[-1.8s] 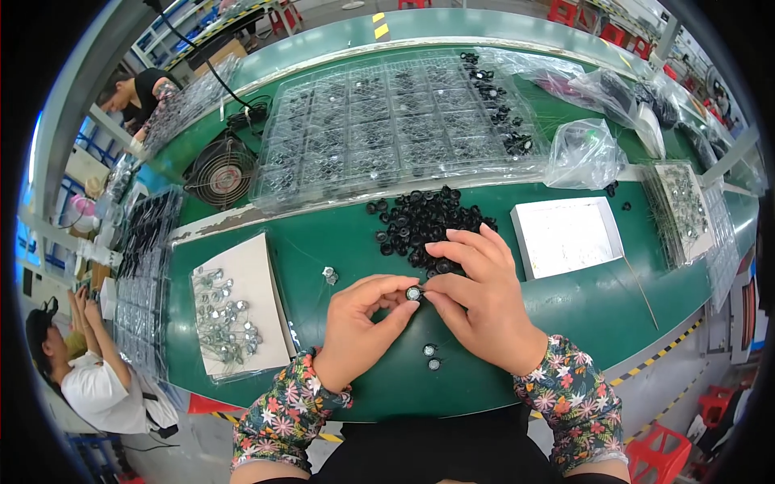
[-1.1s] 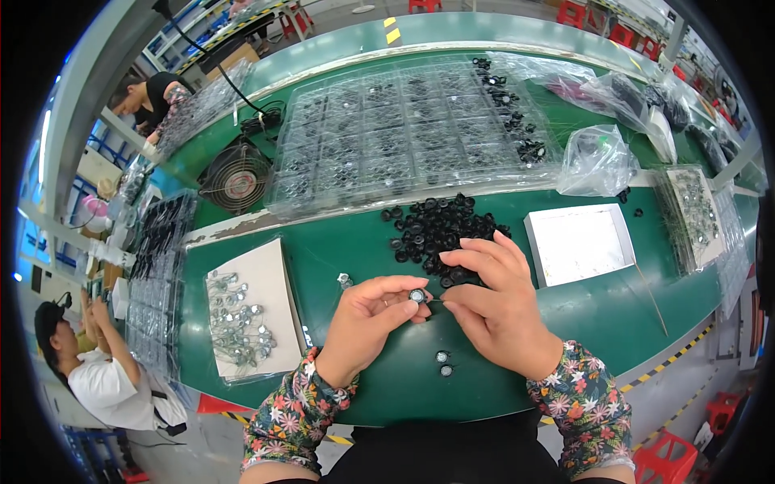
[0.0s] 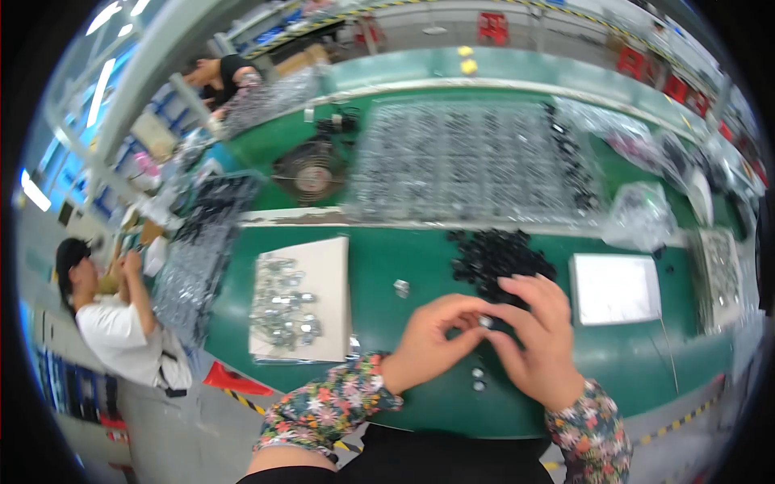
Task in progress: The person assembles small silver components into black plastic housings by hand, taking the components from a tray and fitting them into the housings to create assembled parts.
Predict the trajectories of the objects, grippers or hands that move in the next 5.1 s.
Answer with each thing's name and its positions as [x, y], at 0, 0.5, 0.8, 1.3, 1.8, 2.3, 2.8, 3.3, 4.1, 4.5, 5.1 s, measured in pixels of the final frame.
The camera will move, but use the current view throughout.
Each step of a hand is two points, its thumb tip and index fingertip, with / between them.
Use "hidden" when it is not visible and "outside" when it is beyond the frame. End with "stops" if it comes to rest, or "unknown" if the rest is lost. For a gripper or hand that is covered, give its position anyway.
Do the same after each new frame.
black housing with silver insert: [486, 322] [479, 316] [492, 323] [504, 310] [567, 297] [612, 273] [513, 328] [492, 358] stops
clump of silver wired components: [401, 288] [401, 288] [401, 288] [401, 288] [401, 288] [401, 288] [401, 288] [401, 288] [411, 288] [443, 289] [444, 290]
left hand: [490, 333]/[497, 308] [477, 328]/[479, 306] [482, 330]/[490, 311] [483, 319]/[494, 300] [491, 333]/[499, 320] [474, 321]/[484, 309] [472, 310]/[479, 294] [413, 289]/[411, 274] [419, 294]/[424, 283] [442, 300]/[451, 281] [444, 301]/[449, 281]
right hand: [505, 333]/[507, 309] [492, 333]/[503, 314] [497, 334]/[511, 319] [515, 321]/[522, 307] [579, 308]/[585, 295] [619, 280]/[625, 271] [525, 337]/[529, 325] [506, 360]/[506, 349] [467, 323]/[461, 320] [468, 299]/[481, 301] [485, 287]/[480, 303]

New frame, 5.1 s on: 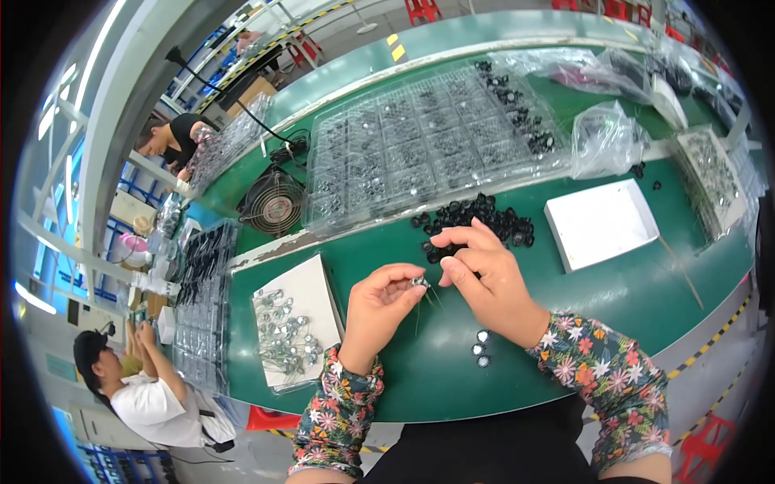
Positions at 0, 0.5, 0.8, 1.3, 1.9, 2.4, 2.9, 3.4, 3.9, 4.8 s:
clump of silver wired components: [419, 282] [397, 289] [397, 289] [397, 289] [397, 289] [397, 289] [397, 289] [404, 285] [404, 279] [397, 266]
left hand: [423, 292]/[422, 271] [340, 260]/[341, 248] [333, 263]/[336, 255] [331, 265]/[330, 256] [337, 276]/[332, 274] [331, 265]/[338, 254] [370, 262]/[372, 250] [414, 288]/[410, 266] [417, 283]/[412, 267] [412, 269]/[405, 259]
right hand: [453, 268]/[455, 284] [392, 253]/[390, 249] [380, 262]/[369, 260] [372, 246]/[363, 247] [382, 261]/[379, 260] [381, 244]/[370, 254] [389, 231]/[366, 228] [418, 258]/[417, 257] [418, 263]/[420, 260] [417, 253]/[418, 252]

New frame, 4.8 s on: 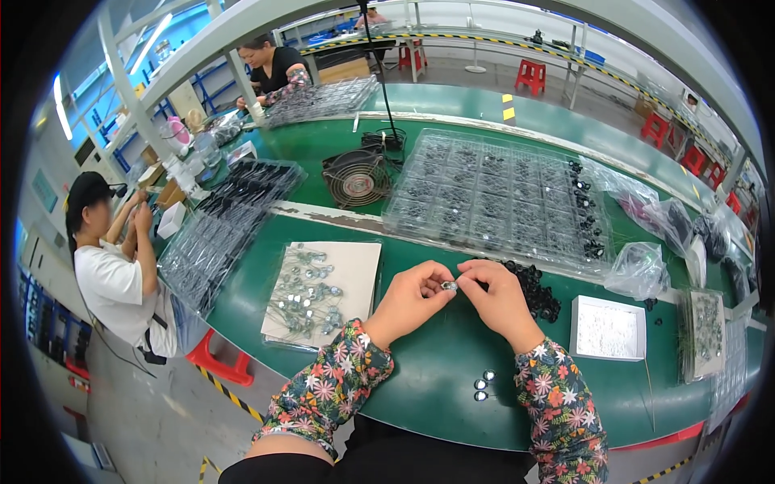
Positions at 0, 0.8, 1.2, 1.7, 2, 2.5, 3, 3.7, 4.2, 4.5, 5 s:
clump of silver wired components: [448, 286] [446, 282] [448, 283] [448, 283] [451, 285] [441, 284] [439, 299] stops
silver wired component: hidden hidden hidden hidden hidden [470, 278] [499, 286] [484, 335] stops
left hand: [455, 294]/[455, 284] [451, 284]/[459, 274] [450, 284]/[457, 276] [450, 281]/[456, 273] [451, 282]/[457, 276] [446, 280]/[449, 276] [441, 306]/[448, 292] [480, 336]/[487, 328] stops
right hand: [466, 284]/[466, 283] [461, 287]/[463, 284] [461, 291]/[463, 290] [460, 286]/[459, 284] [461, 289]/[461, 289] [479, 282]/[479, 281] [507, 291]/[506, 288] [493, 340]/[497, 335] stops

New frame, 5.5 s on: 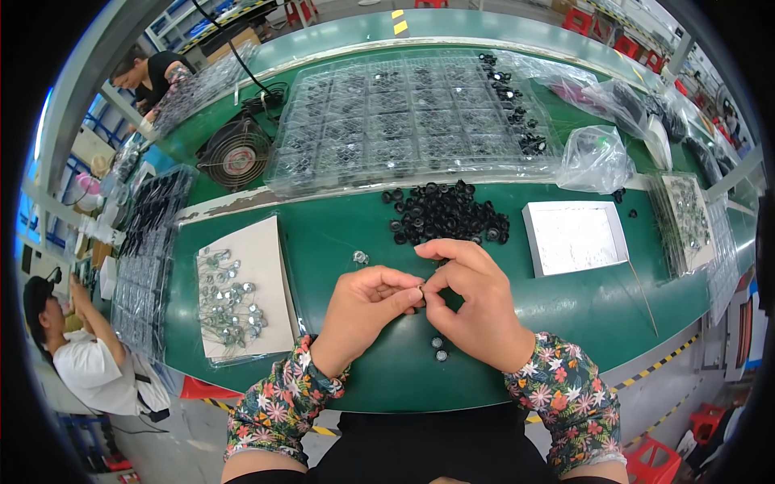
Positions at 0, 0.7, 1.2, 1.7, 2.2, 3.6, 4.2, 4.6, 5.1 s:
silver wired component: [421, 290] [414, 277] [427, 283] [445, 279] [455, 261] [436, 286] [439, 290] stops
left hand: [419, 292]/[422, 281] [401, 275]/[420, 272] [406, 279]/[431, 278] [409, 277]/[419, 266] [404, 246]/[405, 238] [419, 288]/[435, 268] [427, 298]/[439, 279] stops
right hand: [433, 292]/[443, 290] [569, 218]/[573, 216] [441, 293]/[439, 280] [456, 285]/[458, 273] [466, 273]/[473, 256] [447, 294]/[457, 282] [449, 301]/[458, 285] [441, 306]/[451, 291] [441, 303]/[458, 287]

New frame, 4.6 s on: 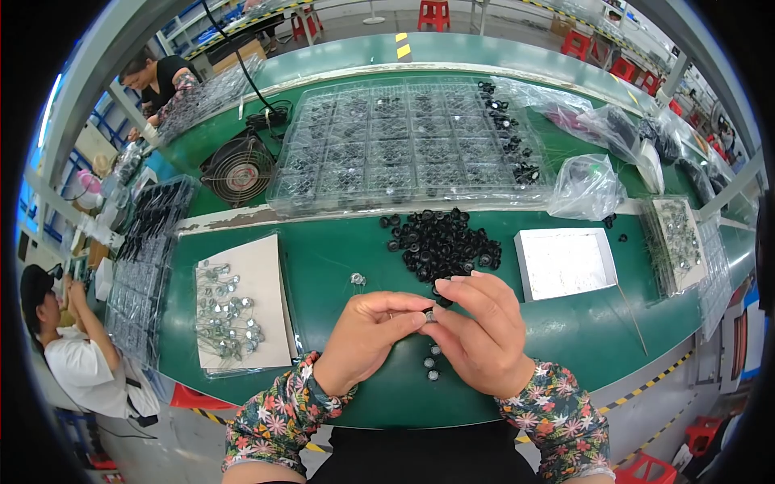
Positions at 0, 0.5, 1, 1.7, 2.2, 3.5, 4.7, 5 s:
silver wired component: [430, 316] [431, 316] [433, 320] [426, 303] [428, 315] [417, 302] [410, 298] [410, 305]
black plastic housing: [427, 312] [430, 313] [433, 318] [426, 303] [428, 312] [417, 302] [410, 298] [410, 305]
left hand: [421, 321]/[434, 304] [423, 320]/[436, 305] [428, 327]/[440, 308] [421, 314]/[432, 295] [425, 319]/[435, 300] [420, 318]/[431, 285] [409, 307]/[422, 283] [407, 313]/[414, 294]
right hand: [434, 328]/[444, 314] [434, 325]/[450, 310] [439, 322]/[451, 312] [441, 308]/[444, 300] [441, 313]/[445, 303] [437, 315]/[436, 305] [445, 318]/[444, 316] [455, 318]/[457, 316]

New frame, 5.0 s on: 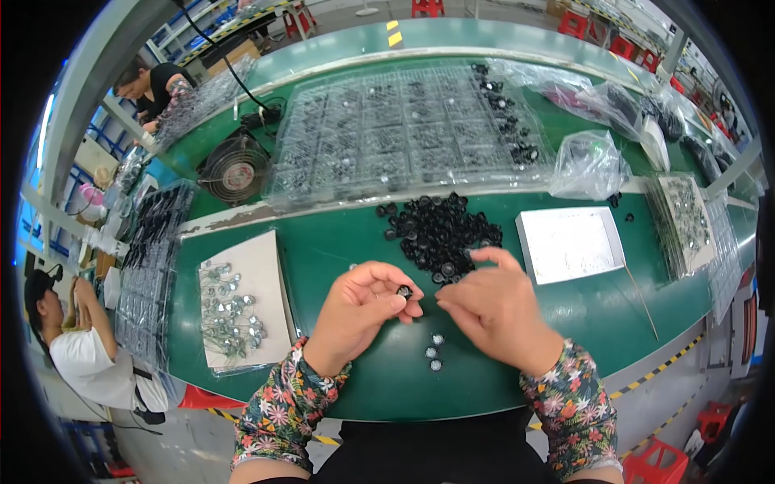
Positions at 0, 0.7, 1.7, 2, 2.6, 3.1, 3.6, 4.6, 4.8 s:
clump of silver wired components: [354, 266] [354, 266] [406, 294] [393, 290] [335, 268] stops
silver wired component: [404, 292] [436, 333] stops
black plastic housing: [404, 292] [436, 333] stops
left hand: [404, 300]/[411, 280] [432, 335]/[436, 320] [409, 306]/[420, 283] [398, 300]/[405, 280] [358, 266]/[361, 249] [412, 307]/[417, 295] [414, 297]/[421, 290] [422, 301]/[422, 277] [421, 298]/[424, 283]
right hand: [454, 303]/[456, 301] [463, 311]/[459, 305] [427, 298]/[432, 292] [429, 300]/[435, 296] [437, 299]/[441, 289] [432, 312]/[433, 299] [432, 306]/[436, 294] [436, 296]/[440, 288] [442, 295]/[446, 289]

